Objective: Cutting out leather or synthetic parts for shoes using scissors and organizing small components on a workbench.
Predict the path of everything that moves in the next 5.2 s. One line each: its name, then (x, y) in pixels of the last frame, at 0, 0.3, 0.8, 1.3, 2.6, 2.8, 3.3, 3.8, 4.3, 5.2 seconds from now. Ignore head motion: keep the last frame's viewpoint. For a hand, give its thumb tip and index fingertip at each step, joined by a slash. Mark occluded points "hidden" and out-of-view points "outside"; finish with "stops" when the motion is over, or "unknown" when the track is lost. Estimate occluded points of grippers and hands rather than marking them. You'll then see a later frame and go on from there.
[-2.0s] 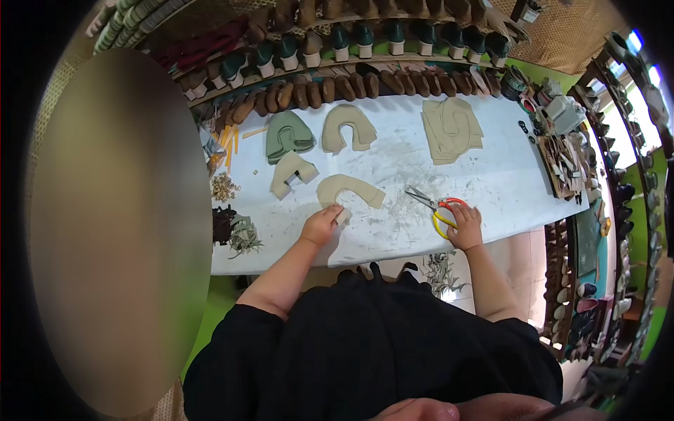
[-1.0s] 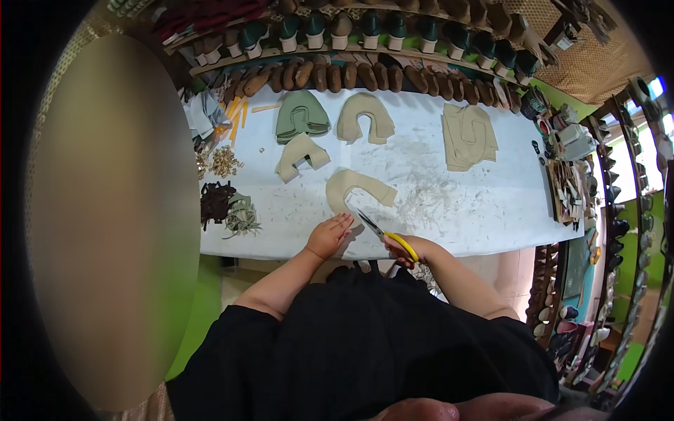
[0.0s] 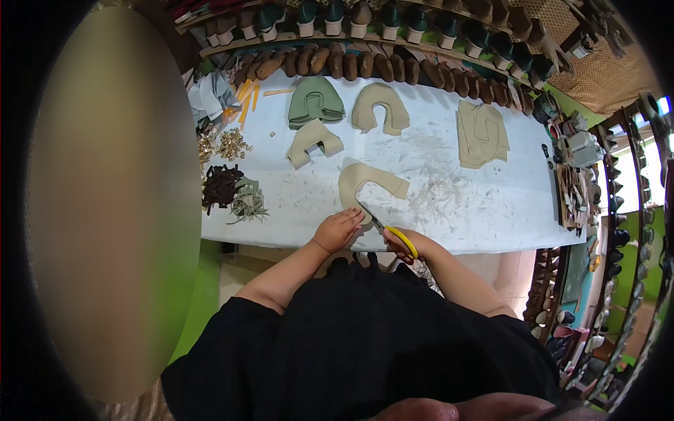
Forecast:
scissors with red and yellow handles: (384, 228) (384, 230) (385, 233) (382, 230) (378, 233) (377, 234) (377, 234) (377, 237) (393, 242) (390, 226)
beige U-shaped leather shoe upper: (354, 174) (354, 174) (355, 174) (355, 175) (351, 183) (351, 183) (351, 188) (351, 191) (357, 194) (350, 191)
right hand: (383, 229)/(386, 244) (383, 231)/(391, 245) (381, 236)/(393, 246) (378, 234)/(387, 245) (371, 237)/(383, 245) (370, 238)/(381, 244) (370, 238)/(380, 247) (372, 241)/(379, 249) (390, 226)/(381, 248) (388, 210)/(396, 237)

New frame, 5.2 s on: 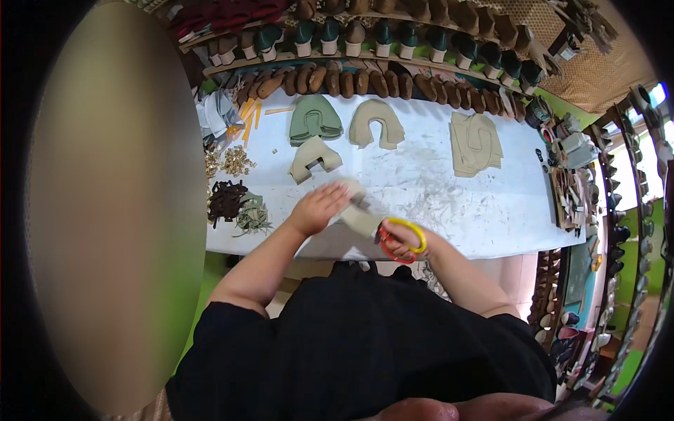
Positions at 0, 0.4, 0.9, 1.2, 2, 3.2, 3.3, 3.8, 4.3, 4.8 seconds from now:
scissors with red and yellow handles: (390, 235) (359, 259) (425, 192) (405, 200) (364, 255) (431, 222) stops
beige U-shaped leather shoe upper: (351, 202) (328, 224) (376, 159) (368, 156) (336, 217) (340, 220) (343, 223) (330, 210) (318, 211) (308, 214)
left hand: (336, 207)/(349, 195) (314, 248)/(325, 237) (366, 163)/(379, 150) (343, 185)/(355, 171) (325, 243)/(334, 232) (343, 216)/(343, 203) (351, 212)/(351, 201) (325, 201)/(323, 189) (315, 214)/(308, 205) (325, 248)/(323, 227)
right hand: (387, 219)/(396, 245) (356, 256)/(362, 271) (426, 186)/(418, 206) (399, 197)/(401, 218) (361, 255)/(366, 268) (432, 223)/(422, 230) (441, 219)/(426, 226) (442, 216)/(428, 223) (442, 215)/(428, 222) (436, 216)/(424, 223)

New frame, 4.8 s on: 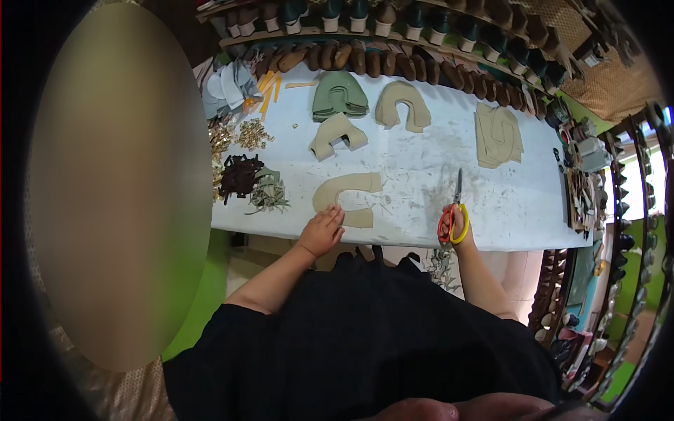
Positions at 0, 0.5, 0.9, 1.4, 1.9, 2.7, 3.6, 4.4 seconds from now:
scissors with red and yellow handles: (456, 207) (411, 203) (407, 200) (405, 200) (405, 201) (370, 232) (365, 234) (364, 235)
left hand: (342, 230)/(341, 209) (370, 224)/(345, 198) (353, 218)/(344, 200) (359, 214)/(351, 203) (351, 223)/(348, 216) (336, 219)/(336, 209) (337, 226)/(340, 215) (339, 229)/(342, 217)
right hand: (456, 204)/(444, 210) (409, 203)/(405, 213) (406, 198)/(402, 211) (402, 198)/(398, 212) (403, 198)/(398, 213) (368, 225)/(372, 245) (356, 232)/(364, 241) (352, 237)/(366, 239)

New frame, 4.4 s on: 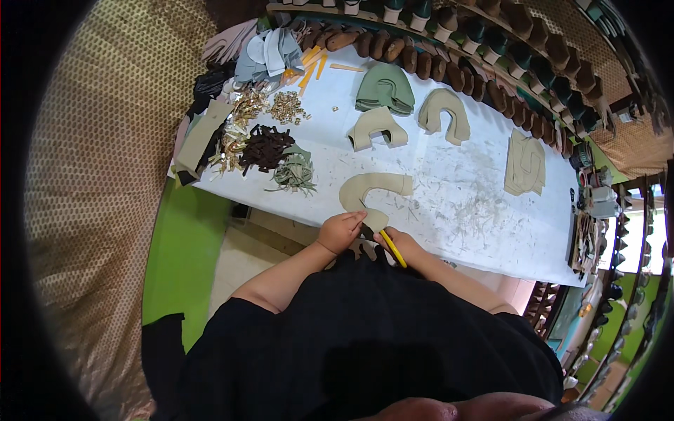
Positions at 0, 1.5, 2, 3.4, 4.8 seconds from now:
scissors with red and yellow handles: (383, 235) (391, 242) (393, 242) (394, 246) (390, 247)
beige U-shaped leather shoe upper: (352, 191) (364, 196) (362, 200) (365, 205) (365, 210)
left hand: (360, 224)/(367, 212) (367, 225)/(372, 212) (367, 229)/(372, 216) (366, 231)/(376, 220) (376, 235)/(381, 225)
right hand: (373, 235)/(383, 239) (384, 244)/(392, 251) (387, 246)/(395, 250) (388, 247)/(392, 258) (381, 248)/(390, 252)

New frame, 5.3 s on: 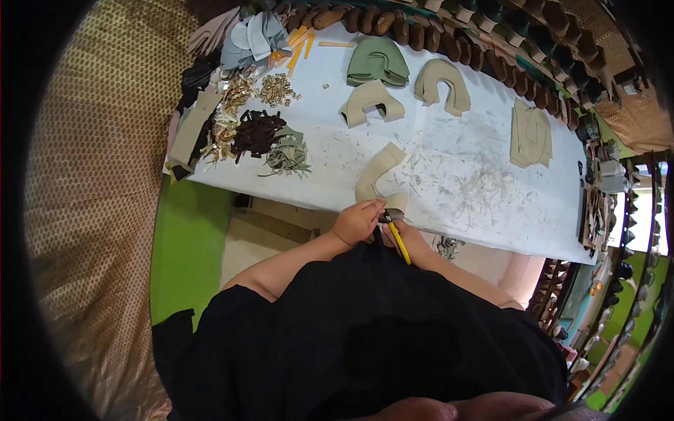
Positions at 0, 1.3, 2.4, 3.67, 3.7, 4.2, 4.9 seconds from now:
scissors with red and yellow handles: (391, 225) (397, 224) (393, 229) (399, 232) (399, 232) (401, 234) (403, 228)
beige U-shaped leather shoe upper: (366, 189) (372, 196) (382, 204) (397, 212) stops
left hand: (381, 213)/(385, 201) (363, 216)/(375, 205) (375, 219)/(382, 209) (394, 221)/(400, 212) (394, 222)/(400, 214) (373, 197)/(371, 168) (372, 205)/(379, 196)
right hand: (382, 227)/(392, 233) (389, 220)/(393, 237) (384, 229)/(396, 233) (391, 229)/(394, 226) (390, 230)/(394, 226) (388, 225)/(393, 234) (393, 219)/(399, 246)

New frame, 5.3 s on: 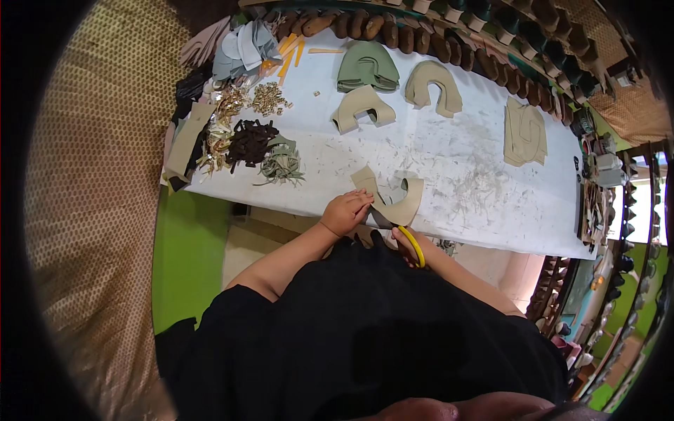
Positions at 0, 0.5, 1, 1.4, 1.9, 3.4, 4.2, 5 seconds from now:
scissors with red and yellow handles: (401, 230) (398, 228) (398, 232) (395, 229) hidden (394, 232) (396, 223) (439, 185)
beige U-shaped leather shoe upper: (394, 213) (394, 210) (393, 213) (392, 211) (393, 213) (391, 215) (394, 206) (295, 141)
left hand: (367, 206)/(372, 200) (368, 206)/(372, 202) (369, 210)/(373, 205) (368, 211)/(373, 205) (367, 213)/(373, 207) (368, 224)/(376, 220) (372, 221)/(378, 216) (295, 139)/(290, 137)
right hand: (392, 225)/(398, 242) (390, 224)/(394, 237) (389, 229)/(395, 229) (385, 226)/(394, 228) unknown

